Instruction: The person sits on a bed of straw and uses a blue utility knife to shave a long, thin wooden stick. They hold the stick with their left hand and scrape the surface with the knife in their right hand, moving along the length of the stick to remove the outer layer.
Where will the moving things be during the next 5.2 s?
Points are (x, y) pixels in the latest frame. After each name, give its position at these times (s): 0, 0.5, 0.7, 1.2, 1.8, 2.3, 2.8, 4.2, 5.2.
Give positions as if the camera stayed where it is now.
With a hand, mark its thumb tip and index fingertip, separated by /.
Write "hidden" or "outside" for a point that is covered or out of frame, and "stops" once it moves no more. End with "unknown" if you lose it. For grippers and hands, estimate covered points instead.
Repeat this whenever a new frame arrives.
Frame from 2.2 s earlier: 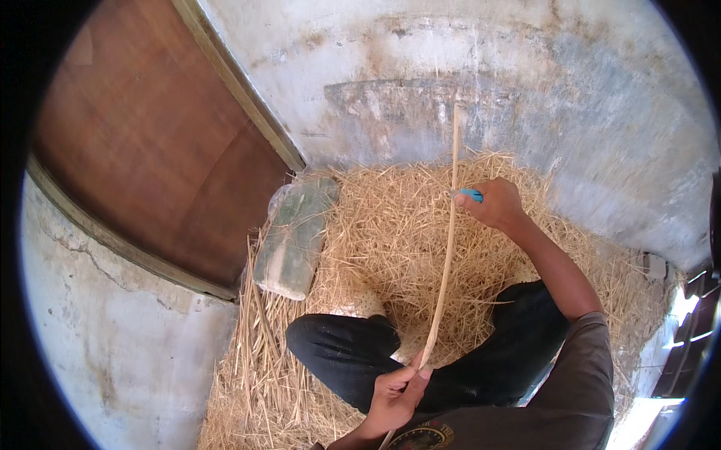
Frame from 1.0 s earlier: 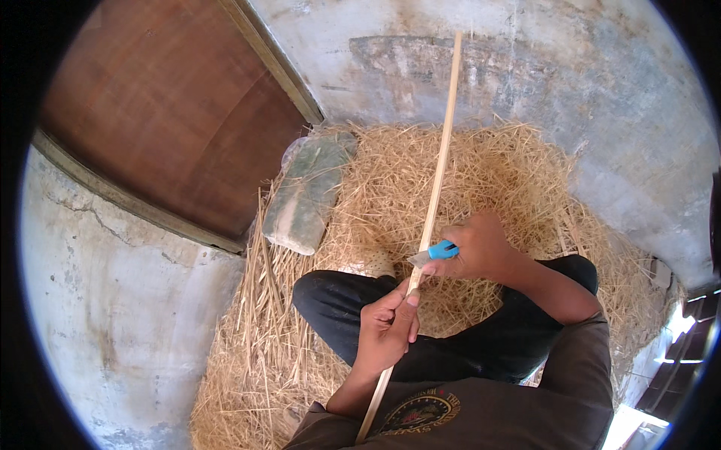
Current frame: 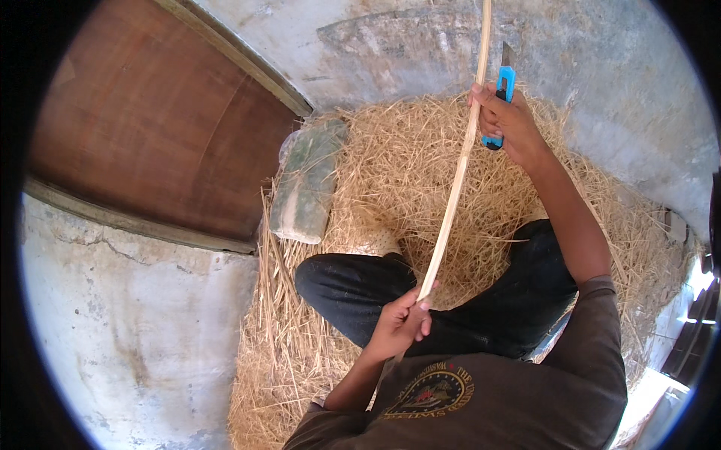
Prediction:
long thin wooden stick: (460, 180) (350, 86) (347, 152) (402, 176) (403, 197) (419, 220) (380, 236) (425, 210) (416, 177)
blue utility knife: (501, 98) (348, 59) (370, 150) (442, 154) (421, 201) (448, 160) (542, 103) (455, 145) (439, 182)
left hand: (429, 304)/(435, 283) (148, 193)/(118, 153) (224, 155)/(218, 114) (377, 259)/(400, 257) (396, 276)/(397, 265) (404, 303)/(404, 292) (383, 322)/(392, 311) (410, 302)/(424, 292) (397, 286)/(418, 280)
right hand: (476, 89)/(473, 106) (334, 91)/(355, 95) (387, 153)/(394, 145) (424, 172)/(454, 164) (409, 220)/(447, 199) (431, 181)/(467, 162) (521, 88)/(543, 111) (441, 156)/(474, 142) (420, 200)/(459, 185)

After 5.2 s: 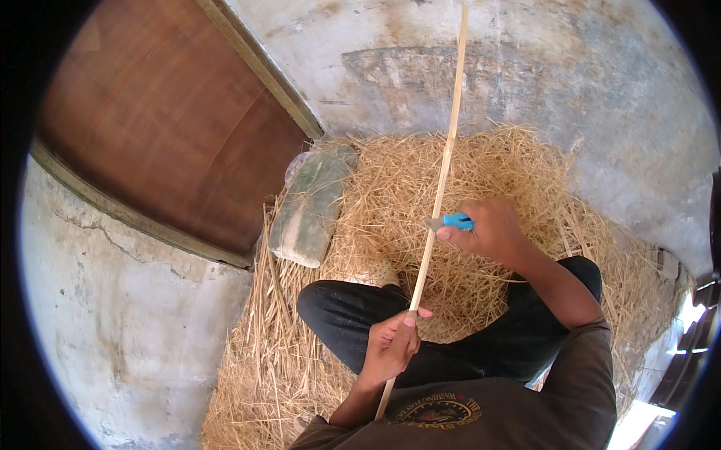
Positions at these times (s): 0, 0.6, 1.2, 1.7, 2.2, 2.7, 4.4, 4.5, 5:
long thin wooden stick: (436, 215) (439, 240) (428, 211) (432, 233) (442, 249) (447, 223) (451, 265) (461, 271) (475, 280)
blue utility knife: (456, 222) (469, 182) (450, 246) (447, 251) (478, 186) (501, 176) (495, 184) (514, 155) (545, 126)
left hand: (409, 317)/(429, 313) (424, 335)/(438, 332) (405, 307)/(423, 318) (409, 309)/(417, 335) (412, 331)/(417, 356) (407, 325)/(413, 347) (407, 368)/(404, 387) (410, 375)/(405, 394) (407, 396)/(405, 411)
right hand: (438, 237)/(473, 225) (456, 189)/(488, 188) (435, 264)/(458, 247) (433, 273)/(461, 245) (462, 193)/(495, 193) (482, 173)/(509, 195) (482, 184)/(502, 186) (496, 151)/(515, 168) (526, 121)/(536, 134)

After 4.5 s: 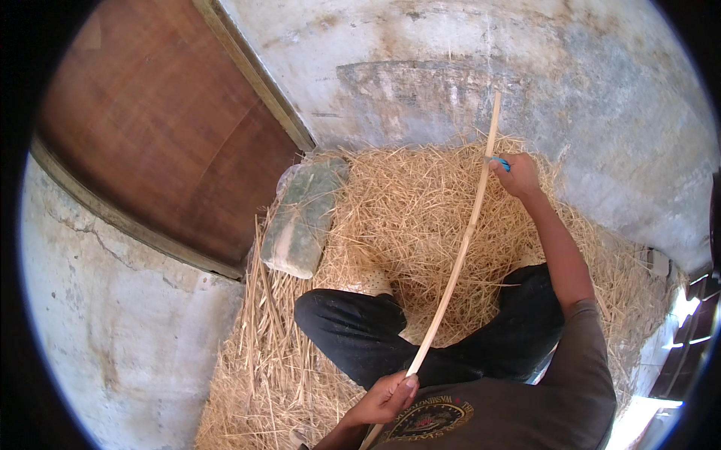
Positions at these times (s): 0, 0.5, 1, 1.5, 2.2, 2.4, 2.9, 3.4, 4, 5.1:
long thin wooden stick: (456, 273) (470, 282) (434, 261) (432, 225) (427, 241) (426, 249) (447, 273) (460, 223) (427, 237) (427, 254)
blue utility knife: (502, 164) (532, 136) (556, 154) (439, 250) (442, 248) (449, 227) (525, 147) (485, 185) (447, 235) (442, 236)
left hand: (412, 377)/(408, 396) (410, 398)/(408, 413) (394, 370)/(401, 380) (422, 306)/(430, 312) (426, 331)/(427, 334) (425, 335)/(426, 336) (413, 367)/(416, 372) (428, 312)/(437, 317) (423, 303)/(426, 281) (419, 327)/(419, 306)
right hand: (486, 161)/(504, 176) (513, 131)/(523, 144) (545, 143)/(550, 164) (427, 268)/(456, 248) (430, 261)/(460, 243) (433, 241)/(464, 229) (505, 136)/(517, 166) (465, 176)/(467, 200) (432, 242)/(462, 237) (427, 251)/(455, 239)

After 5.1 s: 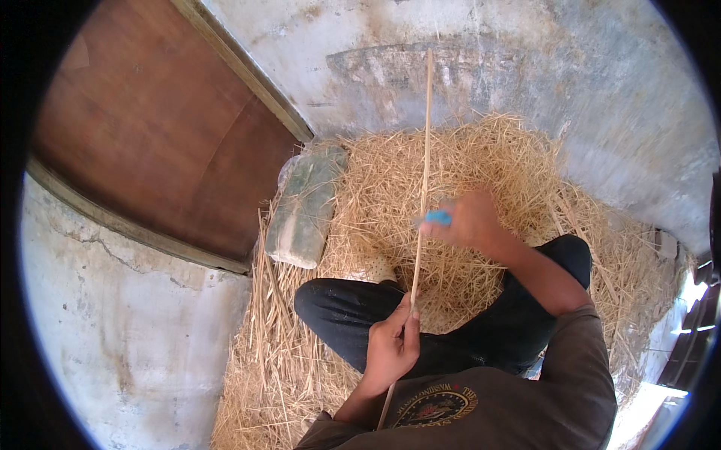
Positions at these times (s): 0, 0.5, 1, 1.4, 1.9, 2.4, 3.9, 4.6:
long thin wooden stick: (420, 237) (438, 242) (410, 223) (418, 236) (393, 219) (396, 225) (414, 219) (421, 224)
blue utility knife: (437, 218) (518, 133) (429, 208) (440, 191) (468, 184) (423, 242) (435, 217) (443, 194)
left hand: (414, 313)/(413, 291) (413, 327)/(421, 307) (407, 300)/(416, 284) (414, 309)/(423, 296) (389, 306)/(397, 286) (400, 295)/(401, 269) (413, 294)/(411, 267) (420, 302)/(420, 276)
right hand: (421, 234)/(452, 221) (494, 131)/(513, 155) (412, 220)/(444, 217) (421, 208)/(452, 204) (446, 184)/(468, 198) (409, 264)/(442, 237) (419, 226)/(449, 220) (423, 210)/(459, 205)

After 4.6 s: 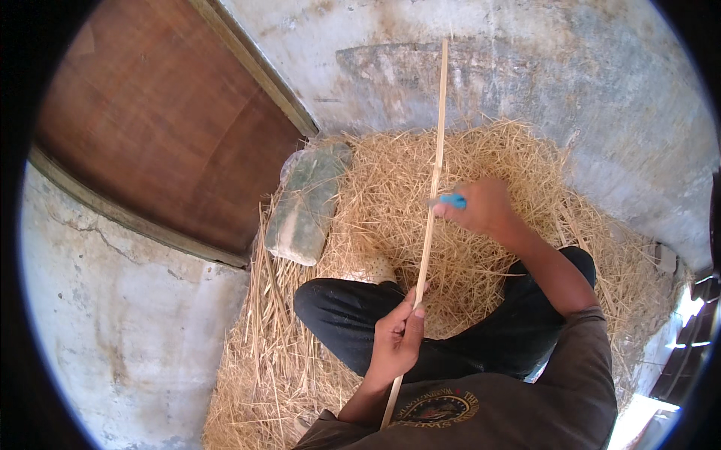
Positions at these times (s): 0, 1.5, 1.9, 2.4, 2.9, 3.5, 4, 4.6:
long thin wooden stick: (429, 232) (451, 255) (428, 243) (435, 226) (427, 206) (419, 212) (408, 217) (423, 222)
blue utility knife: (452, 201) (511, 147) (481, 178) (463, 204) (460, 194) (433, 226) (430, 222) (443, 209)
left hand: (425, 312)/(426, 284) (417, 351)/(426, 328) (409, 312)/(415, 289) (427, 286)/(430, 262) (406, 322)/(412, 304) (400, 332)/(402, 308) (396, 324)/(405, 302) (399, 346)/(404, 323)
right hand: (431, 217)/(467, 212) (501, 140)/(516, 161) (457, 167)/(462, 195) (433, 203)/(443, 216) (436, 200)/(447, 203) (414, 249)/(447, 236) (412, 240)/(445, 224) (421, 234)/(451, 223)

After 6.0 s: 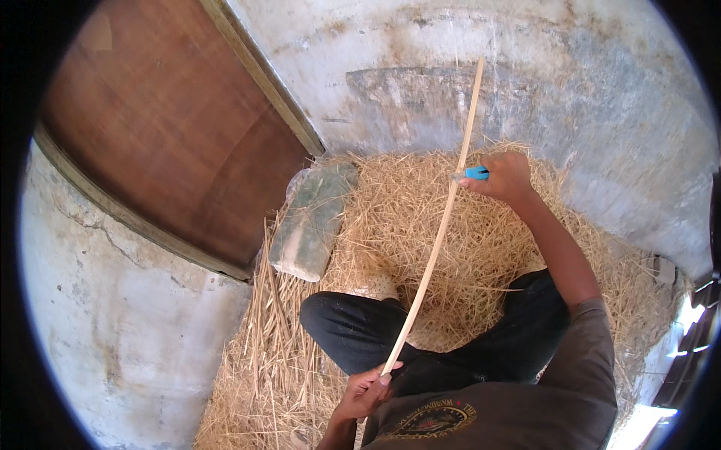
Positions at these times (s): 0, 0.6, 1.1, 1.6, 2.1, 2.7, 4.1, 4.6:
long thin wooden stick: (436, 249) (465, 241) (449, 246) (437, 241) (426, 249) (421, 250) (467, 270) (437, 249)
blue utility knife: (475, 173) (510, 162) (494, 187) (450, 247) (530, 147) (439, 256) (498, 157) (477, 212)
left hand: (387, 378)/(398, 361) (387, 381)/(394, 370) (450, 267)/(451, 250) (439, 267)/(446, 271) (422, 293)/(425, 280) (422, 279)/(429, 273) (454, 327)/(459, 309) (425, 289)/(442, 290)
right hand: (460, 183)/(491, 181) (494, 145)/(494, 167) (474, 183)/(479, 203) (438, 268)/(473, 243) (511, 144)/(527, 167) (427, 275)/(457, 251) (479, 156)/(504, 173) (457, 216)/(484, 226)

